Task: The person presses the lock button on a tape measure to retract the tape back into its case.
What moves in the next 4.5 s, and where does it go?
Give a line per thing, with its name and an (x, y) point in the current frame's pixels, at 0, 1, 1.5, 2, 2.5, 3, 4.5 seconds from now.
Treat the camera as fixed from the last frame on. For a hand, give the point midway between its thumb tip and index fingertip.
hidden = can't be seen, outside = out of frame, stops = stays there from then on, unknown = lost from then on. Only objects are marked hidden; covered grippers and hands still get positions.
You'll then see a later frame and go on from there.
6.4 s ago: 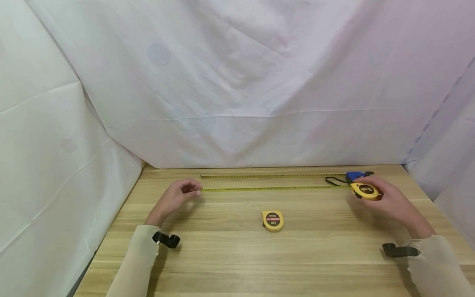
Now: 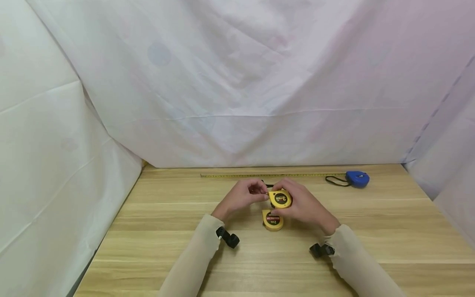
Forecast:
yellow tape measure with black wrist strap: (281, 199) (281, 199) (282, 202) (292, 206) (296, 212) (296, 216) (297, 218)
left hand: (269, 197) (276, 198) (278, 199) (289, 211) (294, 219) (294, 221) (284, 214)
right hand: (272, 205) (272, 205) (280, 207) (290, 212) (297, 219) (298, 222) (302, 206)

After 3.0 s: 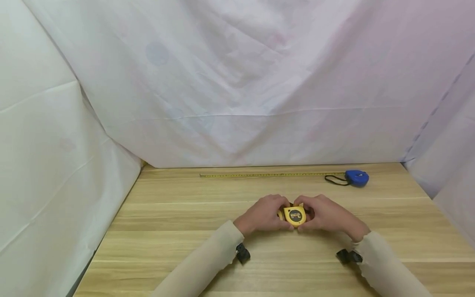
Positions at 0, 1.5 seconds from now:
left hand: (294, 221) (283, 213)
right hand: (297, 222) (302, 205)

